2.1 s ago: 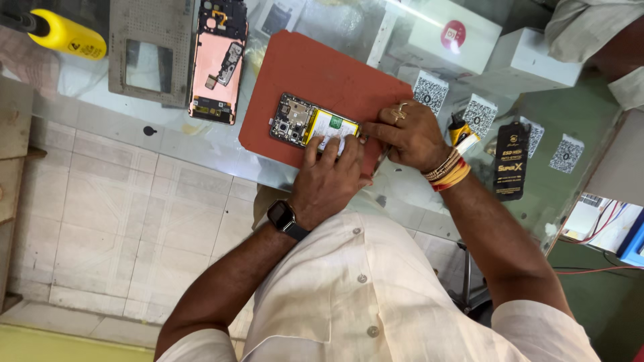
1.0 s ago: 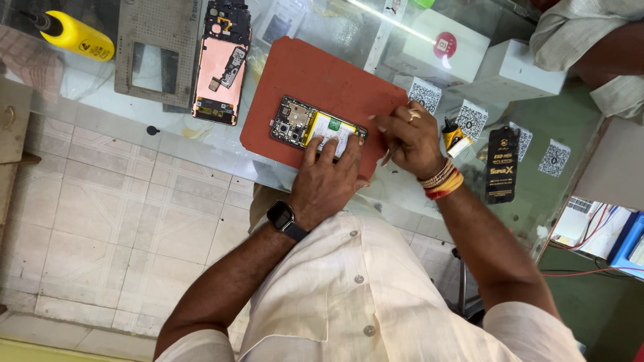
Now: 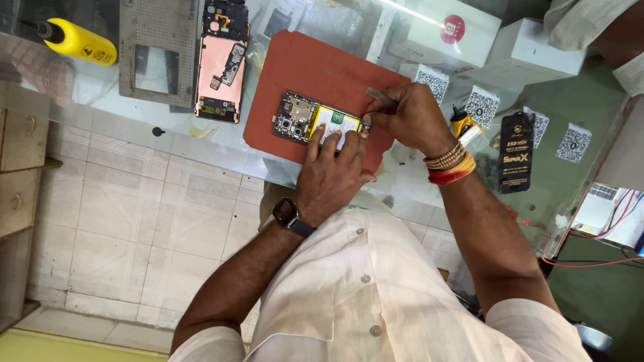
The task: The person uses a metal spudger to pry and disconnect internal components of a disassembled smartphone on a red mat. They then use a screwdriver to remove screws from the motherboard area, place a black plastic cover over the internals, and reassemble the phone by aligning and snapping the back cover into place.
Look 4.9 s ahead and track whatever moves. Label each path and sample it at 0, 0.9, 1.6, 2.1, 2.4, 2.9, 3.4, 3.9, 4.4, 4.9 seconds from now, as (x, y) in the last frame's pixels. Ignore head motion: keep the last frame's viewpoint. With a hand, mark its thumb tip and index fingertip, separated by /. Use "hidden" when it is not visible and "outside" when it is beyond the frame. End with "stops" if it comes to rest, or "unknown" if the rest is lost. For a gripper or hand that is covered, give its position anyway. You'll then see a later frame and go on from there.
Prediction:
metal tweezers (pry tool): (382, 101) (377, 101) (379, 99) (417, 99) (423, 125) (426, 126) (436, 144) stops
small black plastic phone cover piece: (232, 63) (232, 63) (232, 63) (232, 63) (232, 63) (232, 63) (235, 63) (247, 61) (308, 52) (357, 67)
left hand: (376, 179)/(362, 134) (377, 178)/(363, 134) (375, 179)/(362, 140) (370, 185)/(360, 139) (361, 183)/(352, 141) (251, 164)/(254, 150) (206, 141)/(197, 129) (222, 113)/(210, 95) (261, 93)/(264, 80) (350, 85)/(355, 60)
right hand: (369, 119)/(373, 112) (371, 119)/(376, 114) (372, 121)/(377, 119) (406, 107)/(411, 107) (429, 139)/(431, 128) (434, 139)/(438, 130) (249, 75)/(234, 61) (252, 69)/(251, 65) (308, 58)/(308, 31) (358, 70)/(367, 45)

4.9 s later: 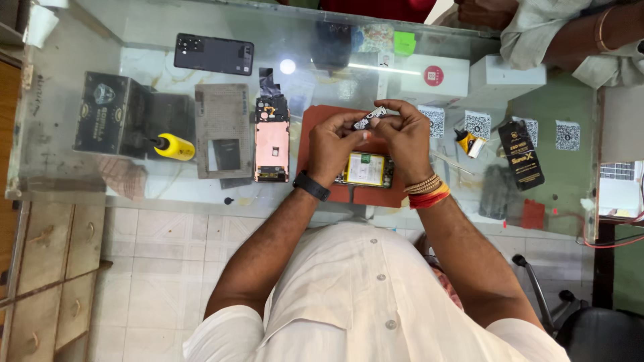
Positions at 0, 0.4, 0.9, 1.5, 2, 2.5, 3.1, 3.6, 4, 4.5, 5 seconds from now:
small black plastic phone cover piece: (370, 119) (369, 124) (417, 146) (410, 172) (410, 165) (415, 164) (413, 168) (410, 171) (409, 174) (392, 171) (388, 172)
left hand: (368, 132)/(367, 114) (360, 119)/(365, 119) (330, 138)/(336, 136) (321, 142)/(336, 128) (353, 187)/(356, 175) (375, 208)/(375, 176) (377, 209)/(373, 174) (379, 207)/(373, 172) (378, 206)/(374, 176) (377, 214)/(375, 186) (378, 213)/(377, 187)
right hand: (372, 120)/(374, 102) (371, 124)/(374, 114) (418, 144)/(423, 135) (412, 179)/(413, 178) (408, 166)/(418, 147) (415, 159)/(417, 146) (402, 180)/(391, 159) (400, 185)/(388, 164) (407, 169)/(409, 150) (395, 169)/(395, 157) (387, 170)/(389, 155)

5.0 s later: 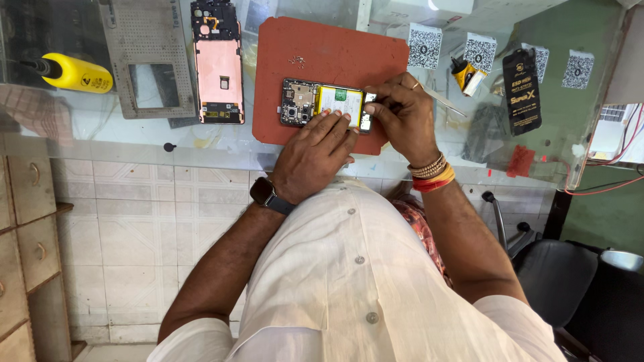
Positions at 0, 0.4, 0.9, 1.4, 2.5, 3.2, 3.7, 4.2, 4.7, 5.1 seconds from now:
left hand: (353, 161)/(354, 130) (356, 162)/(355, 127) (363, 167)/(360, 129) (366, 164)/(355, 142) (370, 164)/(369, 127) (376, 165)/(372, 121) (370, 161)/(371, 123) (369, 164)/(366, 133) (368, 164)/(365, 137) (359, 165)/(365, 128)
right hand: (367, 108)/(370, 90) (365, 109)/(367, 90) (369, 109)/(374, 91) (376, 114)/(372, 97) (379, 107)/(376, 95) (387, 98)/(383, 97) (381, 113)/(375, 101) (375, 115)/(372, 97) (374, 123)/(372, 99) (408, 122)/(400, 106)

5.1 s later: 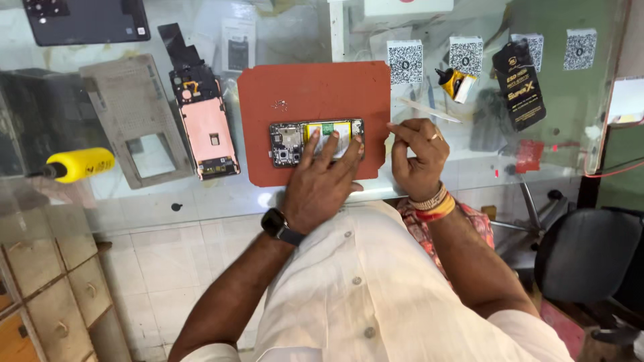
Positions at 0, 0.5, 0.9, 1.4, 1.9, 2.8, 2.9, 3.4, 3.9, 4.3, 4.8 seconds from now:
dark precision screwdriver: hidden hidden hidden hidden hidden hidden hidden (451, 146) (490, 202) (411, 111) (305, 79)
left hand: (360, 187)/(360, 151) (358, 185)/(355, 151) (370, 190)/(360, 147) (339, 187)/(354, 144) (337, 188)/(351, 142) (369, 206)/(351, 145) (371, 205)/(353, 146) (362, 207)/(360, 146) (350, 173)/(360, 142) (346, 179)/(358, 145) (345, 178)/(355, 151)
right hand: (402, 138)/(391, 126) (384, 157)/(374, 147) (376, 150)/(359, 143) (363, 195)/(385, 182) (383, 198)/(408, 185) (409, 108)/(415, 113) (412, 110)/(418, 112) (458, 137)/(467, 130) (512, 194)/(515, 180) (403, 116)/(400, 108) (309, 77)/(308, 40)

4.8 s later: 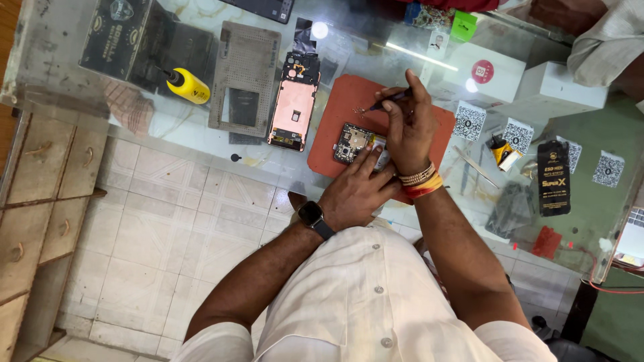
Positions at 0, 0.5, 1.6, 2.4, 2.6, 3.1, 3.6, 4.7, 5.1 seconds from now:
dark precision screwdriver: (388, 100) (376, 101) (375, 98) (412, 90) (433, 111) (393, 105) (385, 107) (432, 123) (427, 143)
left hand: (379, 199)/(398, 178) (382, 197)/(398, 183) (382, 197)/(398, 183) (381, 197)/(408, 169) (379, 199)/(405, 172) (380, 201)/(403, 181) (383, 198)/(404, 180) (386, 233)/(403, 174) (366, 214)/(395, 173)
right hand: (390, 101)/(408, 70) (374, 103)/(384, 75) (375, 99)/(385, 71) (408, 95)/(414, 90) (422, 112)/(433, 108) (385, 111)/(413, 77) (379, 111)/(395, 81) (425, 130)/(424, 115) (424, 152)/(431, 139)

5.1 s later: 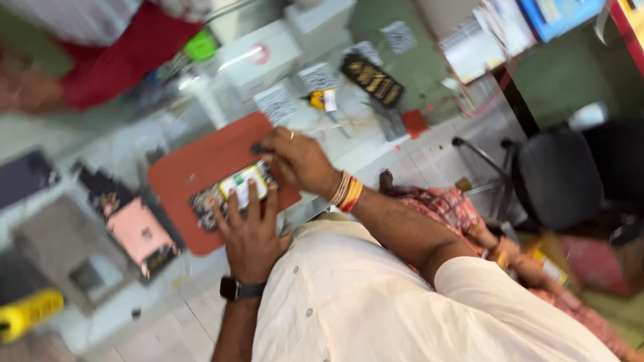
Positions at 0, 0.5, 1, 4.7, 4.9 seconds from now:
dark precision screwdriver: (262, 151) (327, 190) (368, 188) hidden outside
left hand: (290, 231)/(273, 186) (289, 231)/(267, 187) (289, 215)/(247, 184) unknown
right hand: (268, 157)/(260, 146) (330, 195)/(328, 180) (371, 192)/(373, 175) outside outside

